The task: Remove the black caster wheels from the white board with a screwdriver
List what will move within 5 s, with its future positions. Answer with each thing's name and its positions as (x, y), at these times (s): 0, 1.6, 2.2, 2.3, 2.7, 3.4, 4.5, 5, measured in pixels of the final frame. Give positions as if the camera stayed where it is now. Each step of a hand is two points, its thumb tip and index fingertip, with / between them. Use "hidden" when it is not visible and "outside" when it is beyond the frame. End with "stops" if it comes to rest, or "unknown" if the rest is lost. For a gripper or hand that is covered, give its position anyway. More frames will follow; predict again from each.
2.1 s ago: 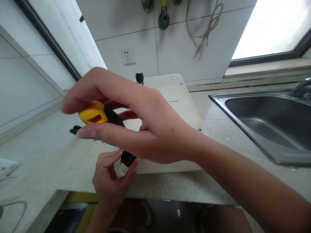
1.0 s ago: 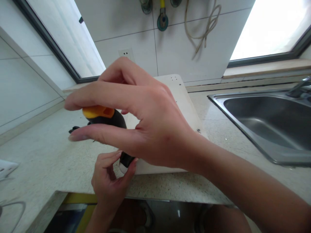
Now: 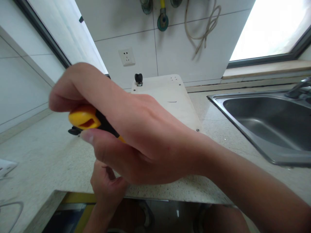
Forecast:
yellow and black screwdriver: hidden hidden (111, 115) (112, 116) (113, 115) (113, 115) (124, 88) (123, 85)
black caster wheel: hidden hidden (128, 156) (128, 156) (127, 157) (127, 156) (128, 144) (120, 138)

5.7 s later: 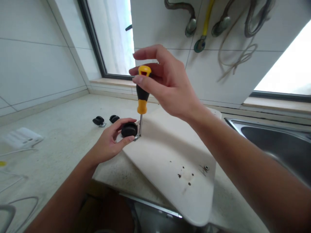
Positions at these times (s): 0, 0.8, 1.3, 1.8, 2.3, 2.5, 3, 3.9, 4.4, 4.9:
yellow and black screwdriver: (142, 97) (123, 96) (133, 95) (137, 94) (148, 97) (141, 93) (148, 87) hidden hidden (235, 144)
black caster wheel: (129, 130) (133, 127) (133, 127) (133, 127) (134, 126) (135, 127) (135, 126) hidden hidden (132, 128)
small dark screw: (140, 135) (126, 133) (128, 133) (132, 132) (138, 132) (136, 132) (135, 133) hidden hidden hidden
left hand: (135, 136)/(135, 121) (129, 133)/(129, 119) (129, 133)/(128, 120) (129, 132)/(129, 119) (128, 132)/(128, 119) (129, 132)/(128, 119) (128, 132)/(129, 119) (138, 129)/(135, 133) (145, 124)/(139, 126) (114, 121)/(113, 123)
right hand: (136, 78)/(133, 66) (121, 83)/(115, 73) (126, 74)/(125, 74) (131, 82)/(130, 81) (139, 93)/(147, 90) (143, 98)/(138, 89) (151, 90)/(143, 79) unknown

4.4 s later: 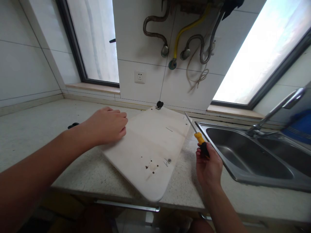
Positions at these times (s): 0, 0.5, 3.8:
white board: (152, 144) (152, 144) (161, 155)
left hand: (125, 128)/(119, 130) (94, 127)/(92, 129) (151, 218)/(163, 223)

